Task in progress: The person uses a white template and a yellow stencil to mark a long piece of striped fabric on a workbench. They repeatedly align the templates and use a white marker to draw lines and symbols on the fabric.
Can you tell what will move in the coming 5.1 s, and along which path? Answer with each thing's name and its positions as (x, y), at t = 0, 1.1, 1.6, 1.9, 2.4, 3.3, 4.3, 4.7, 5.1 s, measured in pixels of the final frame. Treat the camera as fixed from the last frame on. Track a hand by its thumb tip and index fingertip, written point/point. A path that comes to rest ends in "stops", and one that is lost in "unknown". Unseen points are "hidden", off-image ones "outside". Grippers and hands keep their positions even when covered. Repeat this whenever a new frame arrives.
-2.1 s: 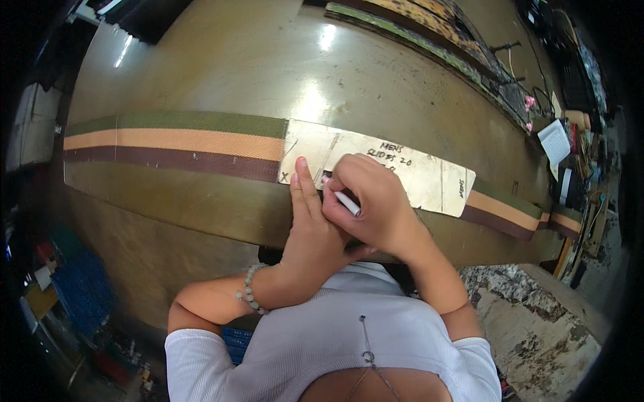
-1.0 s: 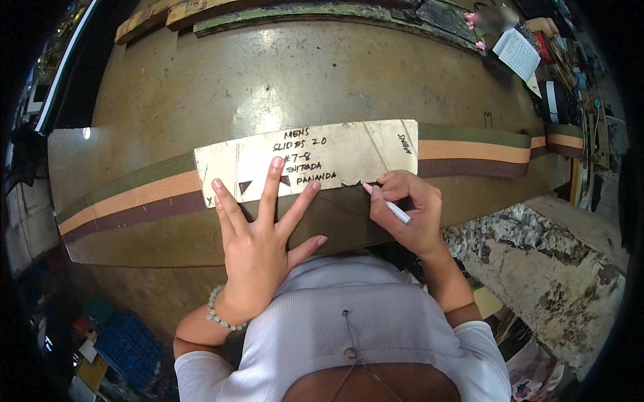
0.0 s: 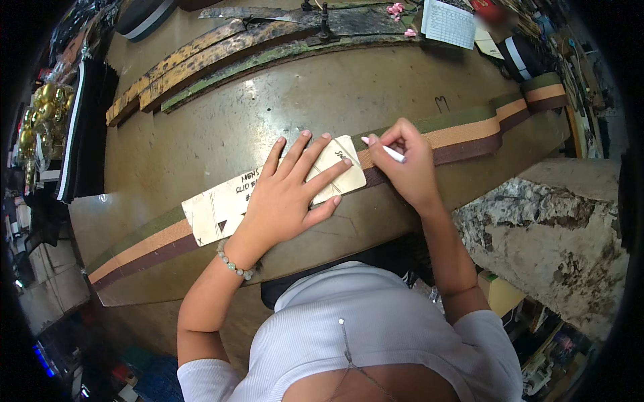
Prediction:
white and yellow card template: (274, 189) (275, 189) (274, 190) (372, 184) (410, 109) (305, 162) (298, 165) stops
white marker pen: (386, 151) (368, 127) (456, 164) (435, 188) (484, 129) (351, 136) (405, 121) (448, 109) (325, 193)
left hand: (333, 198)/(346, 163) (332, 196)/(344, 164) (327, 198)/(342, 159) (373, 233)/(414, 124) (337, 189)/(304, 136) (248, 220)/(232, 185) (239, 220)/(238, 192) (263, 204)/(247, 194) (267, 204)/(272, 168)
right hand: (366, 142)/(381, 147) (359, 136)/(363, 134) (452, 159)/(433, 163) (420, 208)/(411, 184) (422, 157)/(471, 131) (346, 188)/(322, 120) (378, 161)/(398, 131) (414, 112)/(399, 92) (309, 195)/(307, 186)

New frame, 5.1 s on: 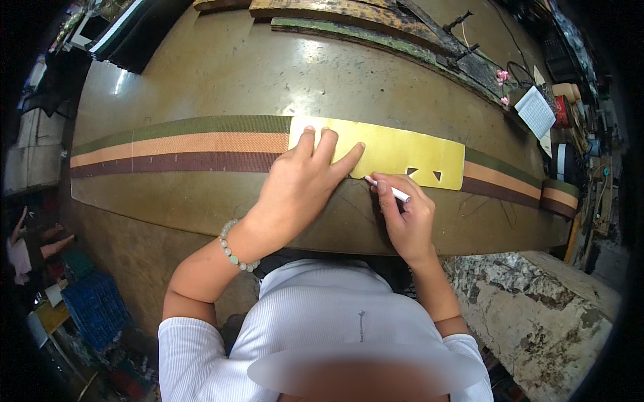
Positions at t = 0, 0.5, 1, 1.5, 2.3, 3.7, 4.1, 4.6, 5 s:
white and yellow card template: (380, 153) (377, 152) (381, 155) (380, 153) (380, 153) (379, 155) (370, 170) (339, 200) (343, 198)
white marker pen: (391, 190) (381, 189) (452, 173) (362, 190) (418, 181) (469, 171) (490, 182) (372, 140) (335, 129)
left hand: (327, 172)/(357, 142) (331, 180)/(362, 145) (342, 173)/(361, 149) (344, 166)/(357, 149) (366, 171)/(399, 149) (398, 171)/(423, 152) (385, 200)/(411, 172) (349, 234)/(374, 200) (351, 238)/(371, 203)
right hand: (377, 184)/(376, 176) (367, 182)/(363, 179) (433, 167)/(429, 153) (351, 190)/(355, 183) (405, 173)/(410, 173) (460, 166)/(464, 169) (500, 185)/(493, 176) (347, 143)/(349, 137) (313, 120)/(321, 125)

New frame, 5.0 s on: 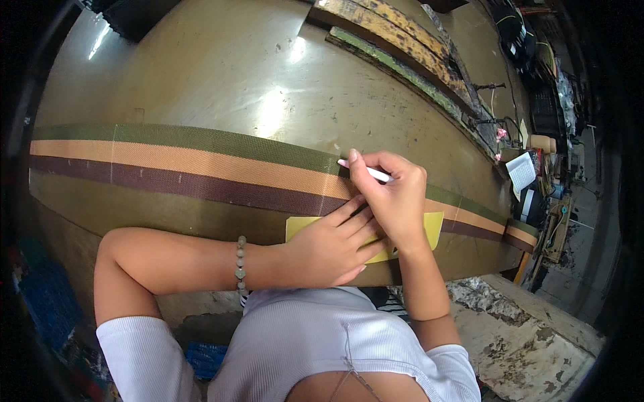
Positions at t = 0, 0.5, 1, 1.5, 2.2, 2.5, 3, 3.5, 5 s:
white marker pen: (370, 172) (369, 189) (398, 174) (362, 179) (362, 176) (382, 174) (452, 255) (459, 201) (367, 189)
left hand: (359, 270)/(384, 241) (360, 272)/(380, 241) (363, 266)/(383, 236) (360, 269)/(377, 241) (360, 272)/(379, 241) (361, 270)/(381, 239) (357, 268)/(380, 239) (358, 271)/(378, 241) (319, 168)/(320, 159)
right hand: (351, 157)/(353, 161) (351, 168)/(360, 177) (375, 164)/(379, 159) (348, 173)/(349, 167) (353, 167)/(356, 161) (367, 165)/(370, 160) (482, 240)/(434, 265) (464, 205)/(444, 239) (357, 181)/(346, 162)

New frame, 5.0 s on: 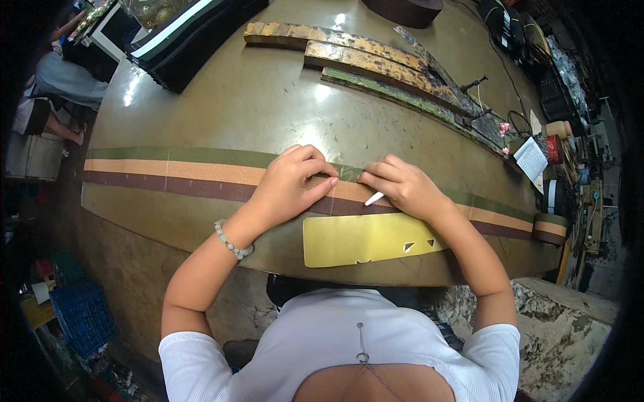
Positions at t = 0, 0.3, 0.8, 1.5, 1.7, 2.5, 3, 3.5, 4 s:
white marker pen: (376, 197) (370, 193) (365, 192) (355, 192) (356, 193) (424, 164) (396, 179) (369, 177) (368, 180)
left hand: (331, 182)/(331, 175) (328, 184)/(328, 178) (327, 185)/(324, 178) (327, 184)/(323, 179) (327, 184)/(325, 179) (347, 184)/(329, 166) (343, 164)/(336, 153) (335, 165)/(347, 150) (336, 167)/(347, 151)
right hand: (368, 192)/(354, 175) (367, 190)/(356, 174) (360, 191)/(350, 173) (360, 190)/(346, 174) (361, 190)/(346, 174) (399, 156)/(391, 154) (387, 176)/(384, 170) (352, 175)/(355, 172) (354, 177)/(358, 174)

